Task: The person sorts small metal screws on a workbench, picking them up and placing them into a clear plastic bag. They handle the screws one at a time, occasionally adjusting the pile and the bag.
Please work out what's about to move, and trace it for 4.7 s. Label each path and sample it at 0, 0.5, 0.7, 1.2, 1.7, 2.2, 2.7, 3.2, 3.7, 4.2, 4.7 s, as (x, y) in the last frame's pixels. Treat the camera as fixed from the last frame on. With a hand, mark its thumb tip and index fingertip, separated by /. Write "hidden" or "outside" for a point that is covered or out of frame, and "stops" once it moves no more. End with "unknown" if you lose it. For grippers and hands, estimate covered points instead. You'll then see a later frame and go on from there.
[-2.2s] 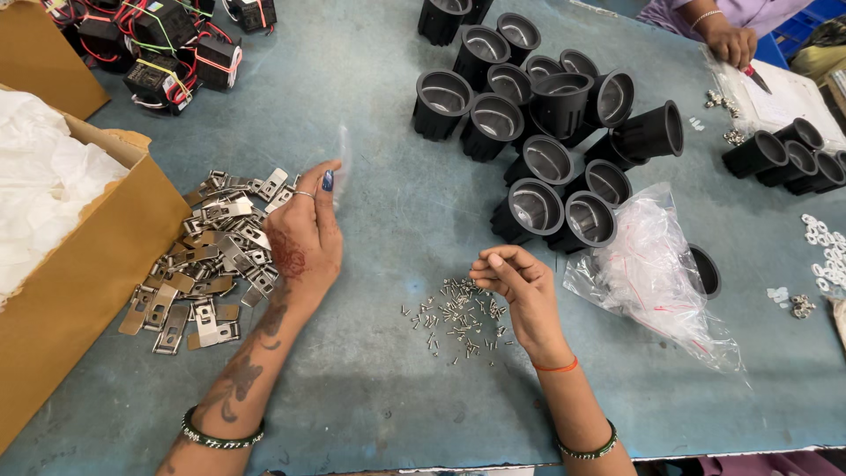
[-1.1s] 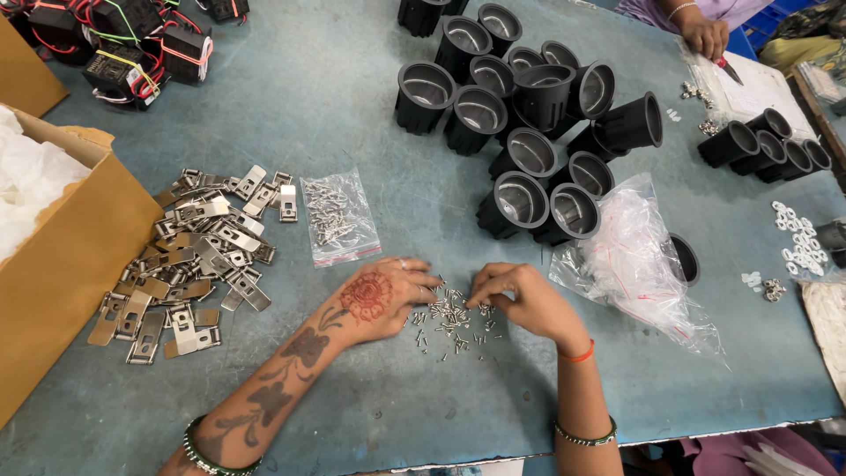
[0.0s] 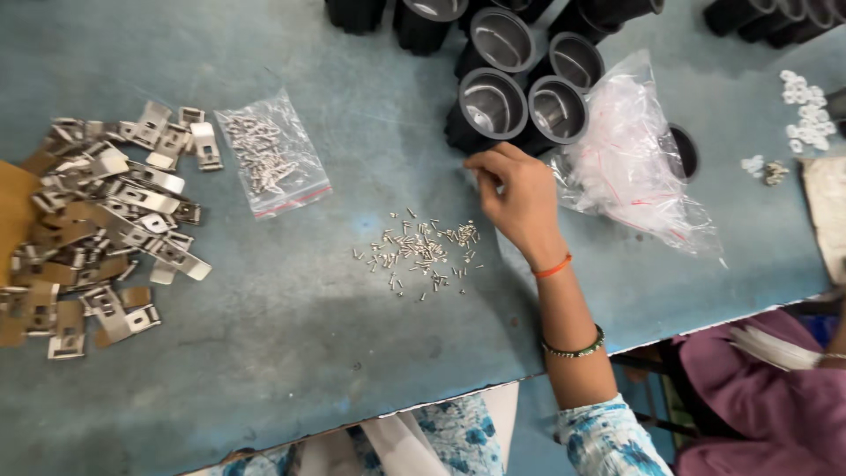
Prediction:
right hand: (479, 171)/(468, 164) (465, 184)/(457, 174) (467, 211)/(461, 207) (475, 251)/(452, 242) (466, 240)/(462, 231) (456, 235)/(452, 227) (423, 238)/(426, 226) (471, 206)/(465, 197) (458, 219)/(452, 212) (482, 208)/(479, 203) (469, 230)/(464, 226)

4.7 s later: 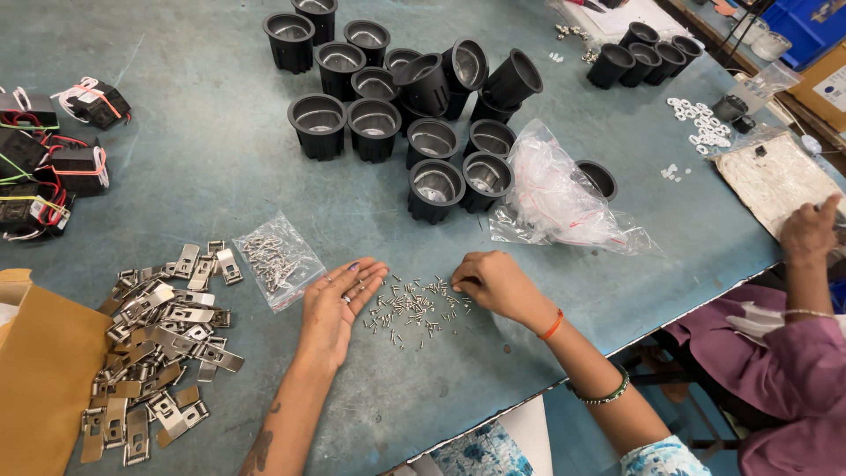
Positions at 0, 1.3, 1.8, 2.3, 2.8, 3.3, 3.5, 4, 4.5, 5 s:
handful of small silver screws: (361, 286) (373, 286) (375, 285) (373, 285) (371, 284) (397, 295) (392, 292) (382, 291) stops
left hand: (353, 268)/(371, 263) (368, 269)/(387, 266) (370, 268)/(388, 264) (367, 268)/(385, 264) (366, 267)/(384, 264) (393, 275)/(411, 279) (385, 274)/(405, 273) (378, 272)/(396, 270) stops
right hand: (459, 286)/(454, 284) (448, 280)/(442, 274) (463, 269)/(454, 266) (462, 264)/(464, 258) (479, 300)/(469, 298) (416, 296)/(404, 285) (443, 280)/(436, 273) (475, 302)/(468, 292) (479, 301)/(471, 290) (472, 291)/(472, 284)

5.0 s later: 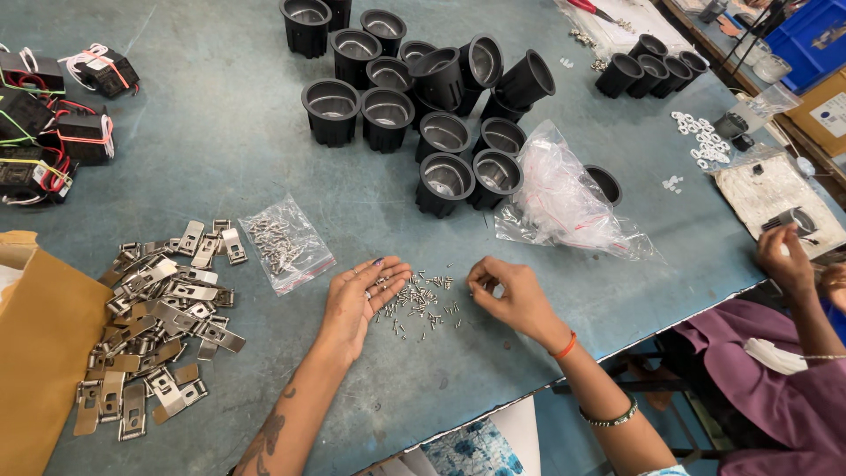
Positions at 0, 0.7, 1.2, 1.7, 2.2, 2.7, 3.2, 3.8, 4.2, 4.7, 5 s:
handful of small silver screws: (381, 282) (382, 282) (384, 282) (393, 284) (390, 282) (388, 285) (397, 289) (390, 280) stops
left hand: (378, 263)/(396, 263) (378, 262)/(396, 261) (382, 263)/(399, 263) (391, 266)/(411, 268) (389, 262)/(407, 266) (387, 262)/(405, 265) (396, 270)/(413, 271) (386, 262)/(404, 261) stops
right hand: (471, 289)/(471, 281) (457, 294)/(450, 284) (459, 280)/(455, 273) (437, 270)/(429, 261) (457, 289)/(456, 285) (462, 303)/(456, 299) (448, 293)/(444, 288) (451, 279)/(445, 271) (449, 285)/(446, 279) (461, 271)/(459, 264) (458, 278)/(447, 272)

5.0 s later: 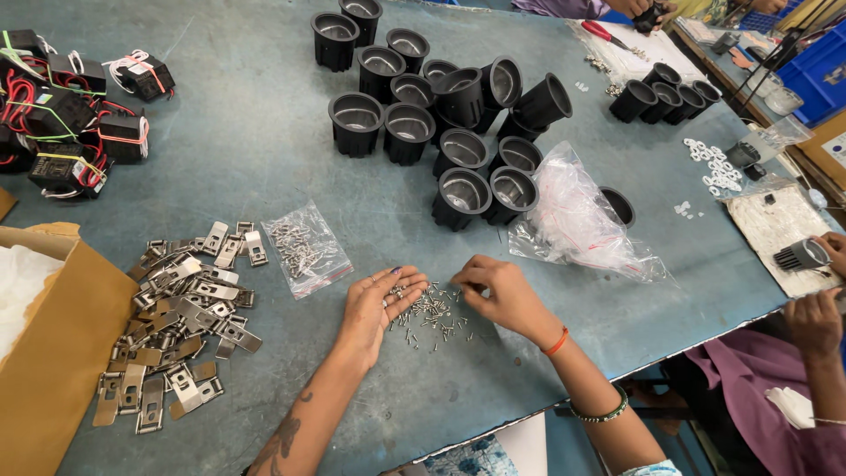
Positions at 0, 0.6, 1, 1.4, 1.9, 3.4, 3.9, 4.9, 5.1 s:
right hand: (468, 291)/(456, 284) (450, 287)/(449, 282) (438, 279)/(427, 264) (454, 297)/(453, 290) (452, 299)/(451, 294) (454, 315)/(452, 311) (453, 319)/(448, 312) (450, 308)/(445, 302) (447, 309)/(443, 303)

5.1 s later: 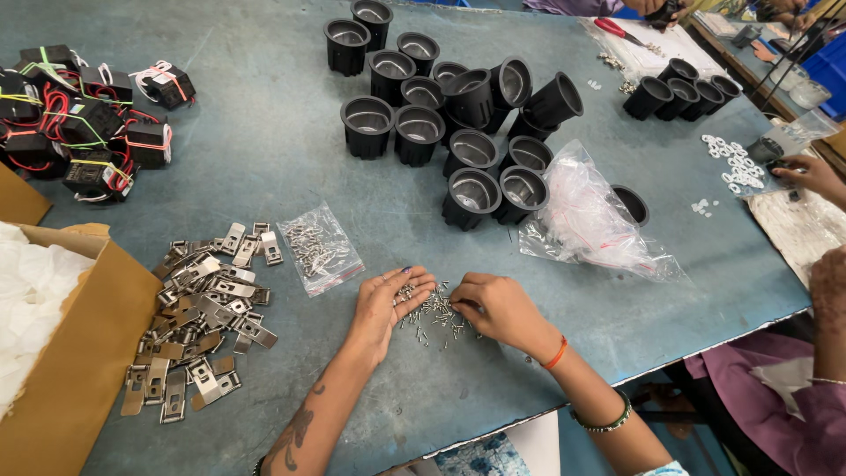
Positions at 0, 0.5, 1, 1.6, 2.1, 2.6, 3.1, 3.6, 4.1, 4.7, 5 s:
right hand: (458, 309)/(455, 302) (461, 316)/(457, 310) (460, 310)/(460, 304) (482, 344)/(479, 337) (496, 308)/(493, 301) (483, 337)/(479, 330) (452, 310)/(449, 303) (466, 309)/(462, 306) (468, 336)/(468, 330) (459, 333)/(453, 325) (465, 329)/(461, 323)

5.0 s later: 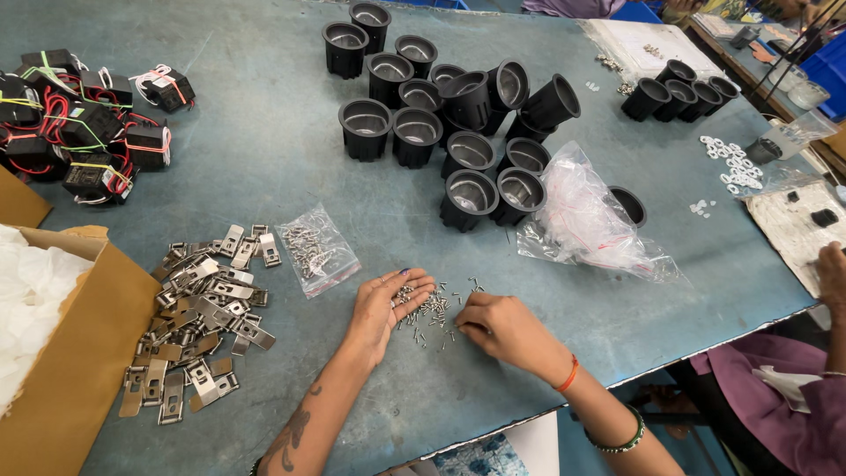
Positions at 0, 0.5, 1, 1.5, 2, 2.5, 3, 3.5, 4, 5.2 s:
handful of small silver screws: (403, 294) (404, 292) (409, 294) (414, 293) (405, 289) (391, 288) (391, 290) (391, 291) (369, 278) (369, 290)
left hand: (403, 271)/(422, 274) (403, 271)/(421, 275) (408, 273)/(426, 276) (413, 273)/(431, 274) (405, 267)/(421, 271) (390, 268)/(409, 269) (388, 269)/(408, 270) (391, 271)/(408, 272) (362, 258)/(382, 256) (368, 269)/(385, 268)
right hand: (465, 330)/(460, 324) (449, 337)/(448, 332) (463, 335)/(456, 330) (442, 303)/(436, 296) (479, 289)/(473, 280) (461, 300)/(453, 285) (457, 348)/(456, 326) (504, 296)/(496, 282) (446, 304)/(432, 295) (447, 305)/(442, 300)

